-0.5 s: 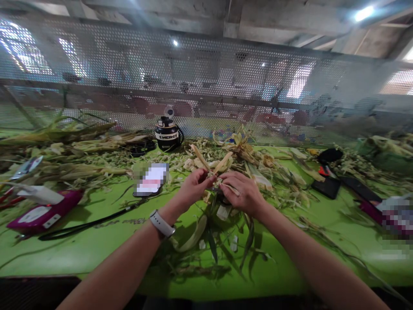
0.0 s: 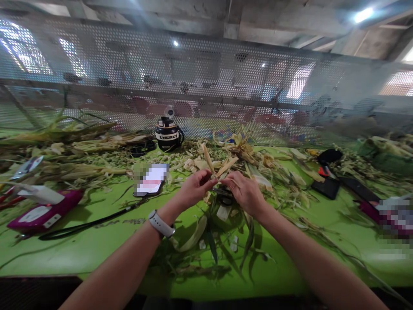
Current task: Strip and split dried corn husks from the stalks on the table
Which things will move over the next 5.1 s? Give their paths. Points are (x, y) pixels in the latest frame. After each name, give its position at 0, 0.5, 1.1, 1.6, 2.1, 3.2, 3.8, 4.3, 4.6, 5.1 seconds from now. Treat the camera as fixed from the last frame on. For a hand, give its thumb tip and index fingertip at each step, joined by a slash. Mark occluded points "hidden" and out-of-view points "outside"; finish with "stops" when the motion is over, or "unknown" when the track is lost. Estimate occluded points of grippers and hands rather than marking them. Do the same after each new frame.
pale dried corn husk strips: (216, 177) (219, 177) (217, 176) (222, 174) (217, 174) (218, 178) (220, 178) (221, 180) (219, 182) (222, 183)
left hand: (222, 182)/(220, 182) (223, 193)/(228, 188) (223, 185)/(222, 184) (222, 182)/(220, 175) (214, 176)/(214, 172) (217, 178)/(218, 176) (220, 181)/(220, 177) (222, 185)/(220, 180) (222, 186)/(219, 183) (225, 186)/(220, 184)
right hand: (224, 181)/(224, 183) (224, 179)/(228, 181) (221, 179)/(222, 189) (223, 175)/(224, 189) (215, 187)/(220, 192) (230, 169)/(232, 171) (226, 177)/(223, 179) (221, 183)/(221, 184) (222, 185)/(219, 185) (231, 176)/(233, 167)

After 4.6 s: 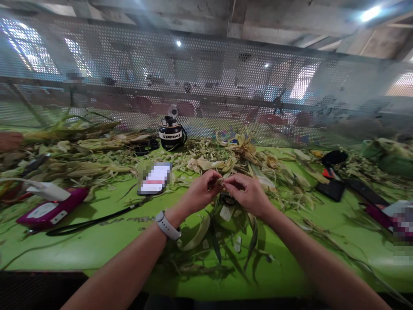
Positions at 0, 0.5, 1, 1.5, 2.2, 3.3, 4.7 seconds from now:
pale dried corn husk strips: (223, 182) (226, 183) (226, 185) (228, 192) (236, 211) (226, 193) (224, 176)
left hand: (225, 186)/(223, 183) (229, 186)/(223, 184) (228, 187)/(224, 184) (233, 199)/(230, 203) (242, 216)/(239, 224) (231, 186)/(232, 196) (224, 179)/(229, 176)
right hand: (225, 185)/(223, 185) (235, 176)/(237, 167) (230, 185)/(231, 187) (227, 186)/(229, 188) (227, 176)/(236, 188) (230, 175)/(232, 191) (224, 187)/(223, 195)

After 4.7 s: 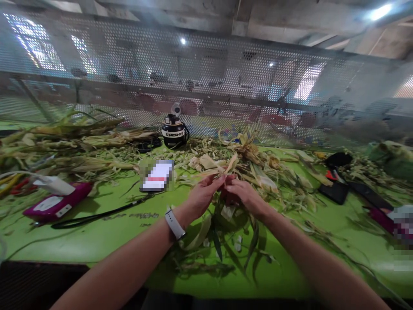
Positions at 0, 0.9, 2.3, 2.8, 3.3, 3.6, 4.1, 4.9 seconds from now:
pale dried corn husk strips: (226, 175) (222, 174) (238, 198) (231, 191) (226, 180) (225, 179) (221, 177) (231, 195)
left hand: (227, 178)/(231, 175) (224, 173)/(226, 165) (240, 198)/(239, 207) (236, 186)/(234, 197) (227, 177)/(226, 185) (226, 176)/(220, 188) (222, 173)/(221, 184) (238, 195)/(230, 204)
right hand: (226, 187)/(225, 194) (216, 194)/(222, 202) (232, 180)/(229, 182) (241, 167)/(241, 165) (231, 178)/(240, 190) (233, 176)/(239, 188) (232, 177)/(237, 188) (228, 183)/(227, 187)

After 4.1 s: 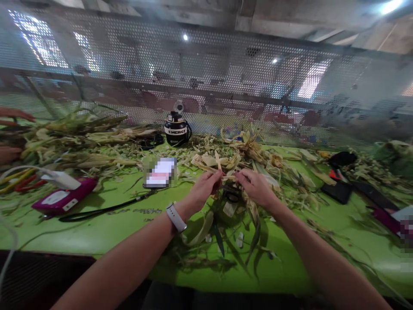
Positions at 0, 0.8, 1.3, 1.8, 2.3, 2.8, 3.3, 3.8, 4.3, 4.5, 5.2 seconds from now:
pale dried corn husk strips: (223, 175) (233, 192) (232, 184) (232, 182) (232, 179) (236, 185) (241, 182) (232, 179) (232, 182) (232, 178) (230, 179)
left hand: (225, 171)/(223, 182) (240, 193)/(232, 201) (236, 181)/(235, 194) (235, 179)/(232, 192) (230, 175)/(228, 174) (233, 179)/(228, 174) (235, 179)/(230, 175) (235, 181)/(234, 180) (240, 188)/(235, 188) (233, 178)/(234, 180) (228, 181)/(232, 179)
right hand: (235, 174)/(240, 185) (230, 180)/(229, 185) (238, 171)/(242, 183) (241, 169)/(247, 182) (244, 166)/(246, 178) (231, 187)/(227, 180) (236, 185)/(240, 184) (237, 172)/(234, 177) (237, 172)/(239, 179) (247, 163)/(242, 170) (236, 175)/(234, 171)

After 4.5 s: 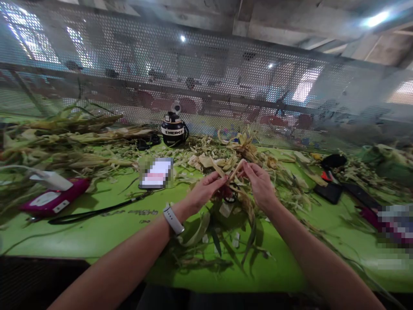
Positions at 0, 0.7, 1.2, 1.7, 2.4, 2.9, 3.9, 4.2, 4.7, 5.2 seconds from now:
pale dried corn husk strips: (229, 179) (226, 180) (227, 175) (225, 173) (228, 175) (227, 175) (229, 176) (230, 173) (219, 175) (221, 172)
left hand: (230, 179)/(231, 181) (224, 182)/(229, 180) (214, 168)/(216, 170) (224, 174)/(224, 183) (229, 181)/(229, 195) (230, 177)/(230, 188) (225, 182)/(228, 161) (232, 184)/(231, 171) (222, 172)/(220, 171) (224, 177)/(220, 170)
right hand: (243, 164)/(239, 171) (232, 176)/(231, 172) (236, 173)/(234, 176) (233, 175)/(236, 167) (230, 177)/(223, 186) (230, 177)/(225, 185) (237, 170)/(236, 184) (234, 173)/(232, 173) (230, 184)/(225, 174) (224, 194)/(215, 190)

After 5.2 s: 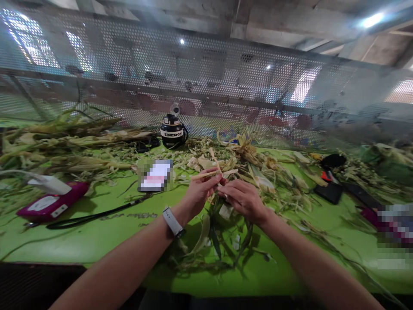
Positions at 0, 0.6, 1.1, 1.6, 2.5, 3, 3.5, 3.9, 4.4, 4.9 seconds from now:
pale dried corn husk strips: (220, 174) (227, 176) (222, 176) (219, 177) (227, 177) (218, 172) (226, 180) (225, 179) (225, 179) (222, 181)
left hand: (223, 178)/(220, 171) (227, 183)/(225, 177) (227, 182)/(221, 177) (225, 183)/(219, 179) (227, 184)/(227, 179) (218, 175)/(216, 170) (225, 187)/(230, 185) (224, 180)/(223, 178) (229, 183)/(227, 184) (230, 185)/(230, 184)
right hand: (223, 195)/(215, 192) (230, 177)/(230, 181) (227, 179)/(229, 174) (225, 185)/(223, 183) (227, 181)/(229, 182) (225, 184)/(223, 184) (229, 178)/(229, 182) (230, 175)/(232, 173) (231, 178)/(230, 178) (226, 183)/(224, 182)

